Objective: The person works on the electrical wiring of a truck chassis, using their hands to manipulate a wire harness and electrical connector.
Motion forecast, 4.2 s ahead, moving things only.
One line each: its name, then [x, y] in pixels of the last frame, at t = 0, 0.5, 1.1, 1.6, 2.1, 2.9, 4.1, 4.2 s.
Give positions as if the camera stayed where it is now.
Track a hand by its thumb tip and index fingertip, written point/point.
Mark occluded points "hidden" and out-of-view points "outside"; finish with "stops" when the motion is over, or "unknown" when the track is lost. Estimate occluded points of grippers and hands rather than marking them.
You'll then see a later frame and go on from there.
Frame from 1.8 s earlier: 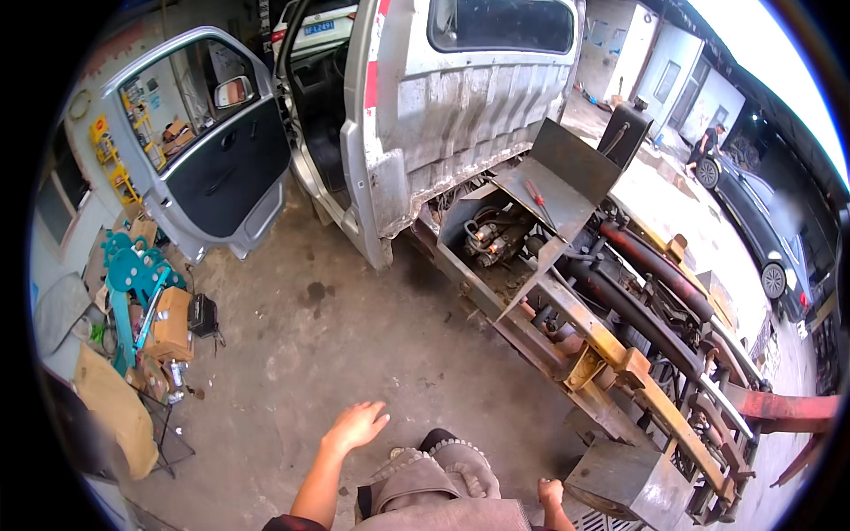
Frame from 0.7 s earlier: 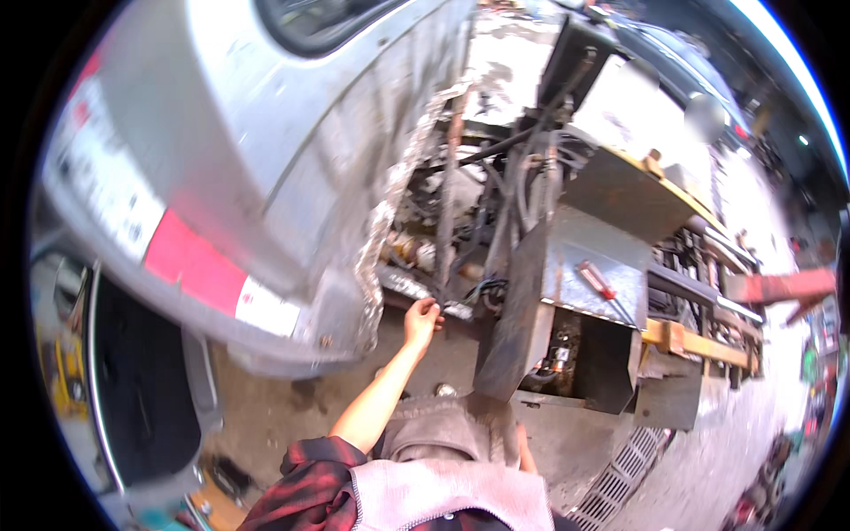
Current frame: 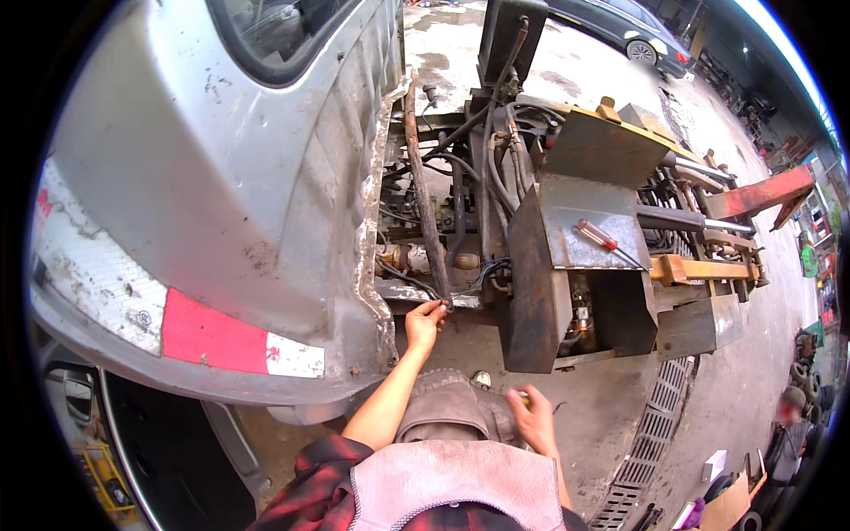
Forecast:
yellow lighter: [525, 398] [472, 348] [473, 343] [457, 326] [454, 318] [451, 313] stops
multicolored wire harness: [454, 297] [459, 305] [464, 309] [456, 280] stops
left hand: [444, 306]/[446, 303] [446, 317]/[455, 314] [457, 321]/[461, 325] [439, 287]/[440, 287] [444, 291]/[446, 292] [440, 292]/[443, 292] stops
right hand: [509, 393]/[513, 396] [459, 347]/[463, 355] [459, 339]/[466, 341] [448, 320]/[460, 318] [446, 315]/[459, 308] stops

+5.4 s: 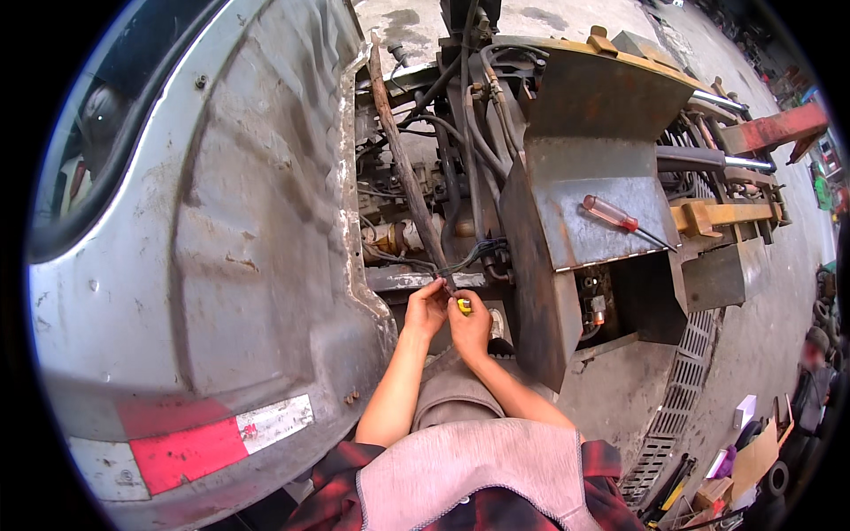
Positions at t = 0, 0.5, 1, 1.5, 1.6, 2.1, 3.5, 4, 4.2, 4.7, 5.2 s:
yellow lighter: [464, 305] [473, 306] [473, 319] [473, 352] [475, 352] [479, 350] [464, 316] [472, 318] stops
left hand: [437, 281]/[440, 279] [441, 282]/[445, 286] [447, 285]/[448, 291] [437, 281]/[438, 287] [439, 281]/[440, 288] [440, 294]/[442, 299] stops
right hand: [453, 299]/[457, 296] [461, 302]/[467, 296] [460, 319]/[465, 312] [458, 353]/[464, 345] [459, 355]/[467, 347] [475, 353]/[474, 340] [451, 313]/[446, 316] [453, 318]/[457, 316] [457, 319]/[463, 315] stops

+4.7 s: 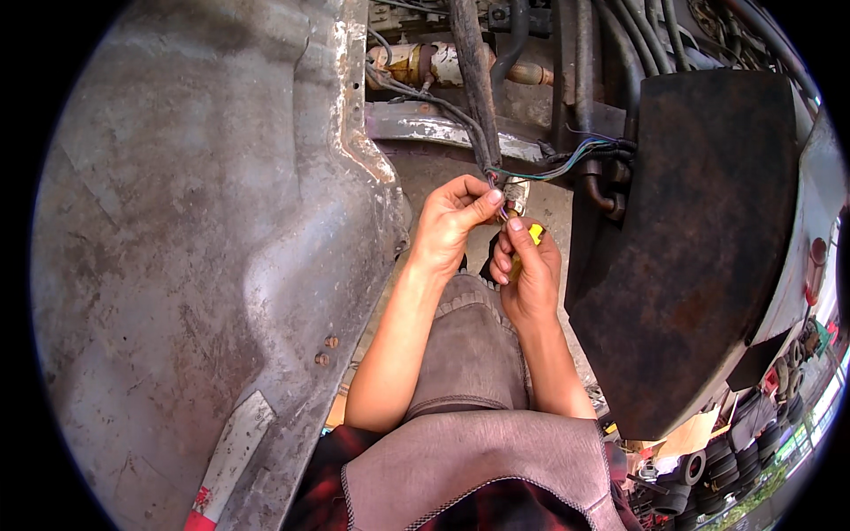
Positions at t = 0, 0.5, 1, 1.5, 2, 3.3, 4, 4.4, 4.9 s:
yellow lighter: [534, 236] [539, 245] [532, 235] [540, 233] [536, 236] [546, 240] [560, 210] [557, 207] [577, 192]
multicolored wire harness: [505, 174] [502, 169] [502, 170] [506, 170] [509, 176] [511, 174] [517, 155] [532, 168] [528, 174]
left hand: [495, 192]/[493, 196] [488, 184]/[486, 188] [493, 189]/[492, 190] [494, 189]/[497, 185] [494, 196]/[501, 186] [500, 198]/[493, 167] [504, 171]/[493, 149] [512, 185]/[513, 169] [506, 166]/[499, 158]
right hand: [517, 223]/[511, 227] [514, 233]/[517, 224] [510, 220]/[503, 228] [525, 221]/[506, 222] [508, 223]/[509, 224] [523, 221]/[523, 222] [535, 182]/[534, 182] [533, 180]/[531, 183] [561, 163]/[559, 174]

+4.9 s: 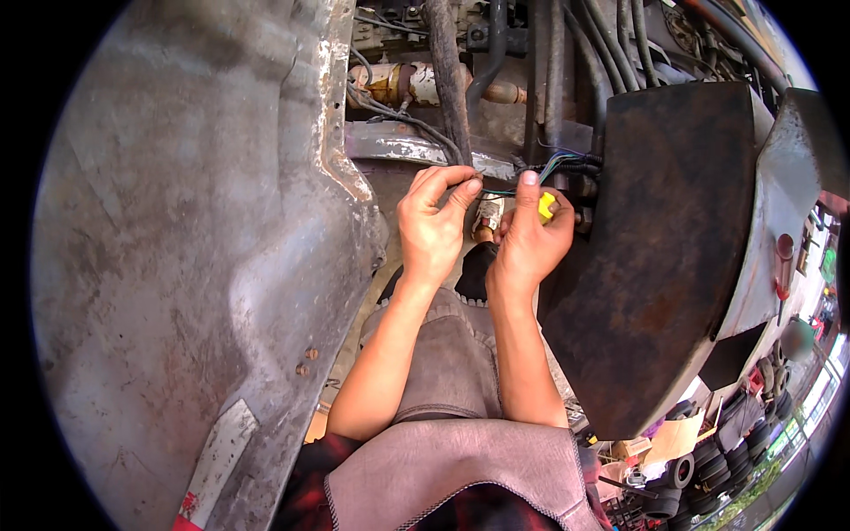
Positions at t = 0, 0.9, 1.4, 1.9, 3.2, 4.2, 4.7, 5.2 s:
yellow lighter: [546, 207] [534, 233] [529, 226] [536, 224] [555, 167] [547, 162] [517, 170] hidden
multicolored wire harness: [498, 191] [545, 182] [545, 176] [523, 178] [517, 160] [520, 156] [502, 158] [479, 132]
left hand: [477, 184]/[471, 176] [528, 156]/[531, 151] [527, 155]/[527, 154] [518, 131]/[520, 131] [509, 132]/[513, 129] [511, 138]/[516, 132] [498, 157]/[497, 144] [471, 136]/[472, 131]
right hand: [530, 180]/[529, 190] [517, 208]/[518, 218] [509, 202]/[510, 212] [519, 201]/[530, 202] [546, 149]/[551, 140] [543, 154]/[554, 133] [511, 166]/[519, 151] [492, 146]/[501, 141]

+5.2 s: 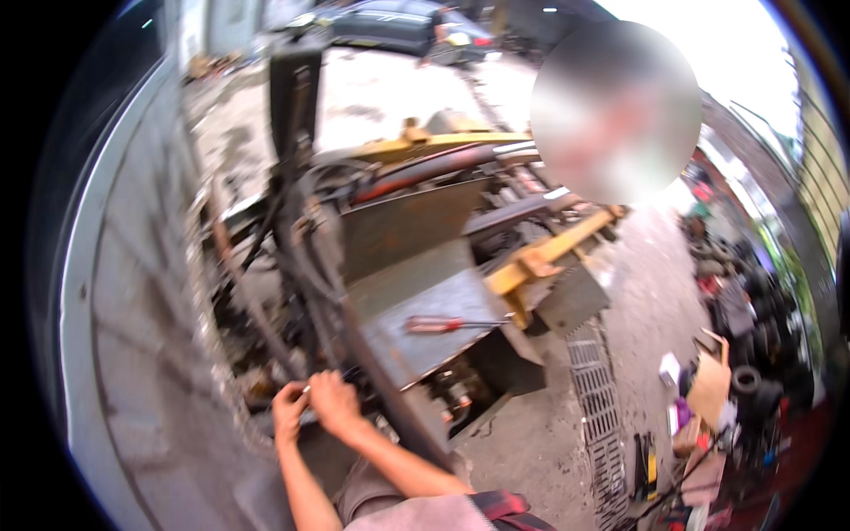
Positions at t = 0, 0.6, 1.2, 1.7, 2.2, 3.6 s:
left hand: [308, 393]/[307, 390] [309, 391]/[307, 387] [319, 395]/[320, 394] [309, 398]/[311, 394] [312, 395]/[311, 394] [288, 394]/[290, 392]
right hand: [316, 392]/[318, 388] [313, 389]/[317, 385] [317, 399]/[329, 397] [316, 398]/[315, 389] [313, 395]/[314, 390] [300, 402]/[302, 395]

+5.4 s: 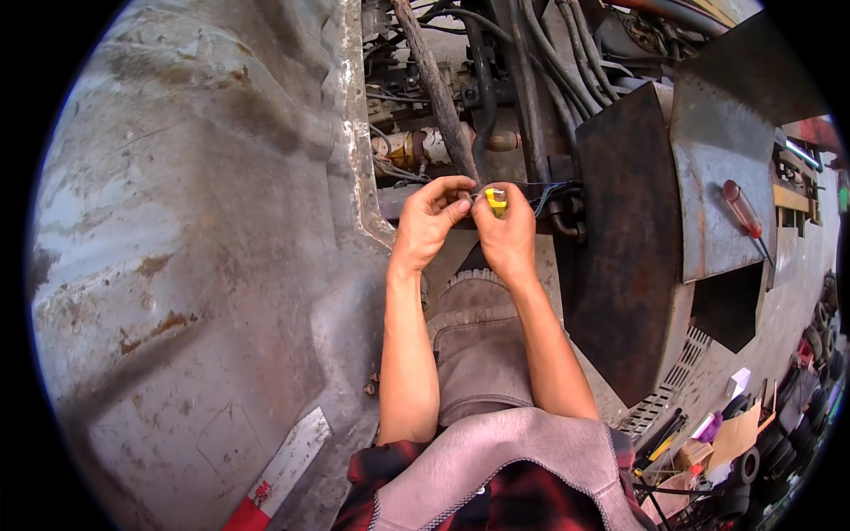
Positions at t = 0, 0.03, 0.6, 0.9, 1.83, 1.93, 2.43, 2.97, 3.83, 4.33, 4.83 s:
yellow lighter: [495, 199] [498, 199] [494, 211] [497, 210] [559, 209] [564, 228] [532, 233] [468, 197] [505, 215] [534, 238] [527, 181]
multicolored wire harness: [475, 195] [477, 195] [462, 207] [464, 198] [501, 233] [501, 231] [498, 219] [463, 196] [481, 203] [497, 208] [505, 193]
left hand: [471, 199]/[472, 187] [471, 199]/[471, 186] [445, 179]/[447, 174] [459, 172]/[459, 170] [454, 192]/[452, 176] [469, 217]/[471, 197] [480, 208]/[480, 206] [470, 210]/[476, 204] [475, 194]/[474, 187] [470, 192]/[467, 187] [496, 196]/[496, 190]
right hand: [476, 197]/[487, 195] [475, 198]/[486, 195] [470, 205]/[478, 205] [470, 201]/[473, 194] [536, 189]/[535, 186] [543, 204]/[542, 200] [513, 219]/[516, 212] [478, 204]/[481, 199] [491, 207]/[495, 202] [511, 232]/[510, 238] [536, 184]/[539, 174]

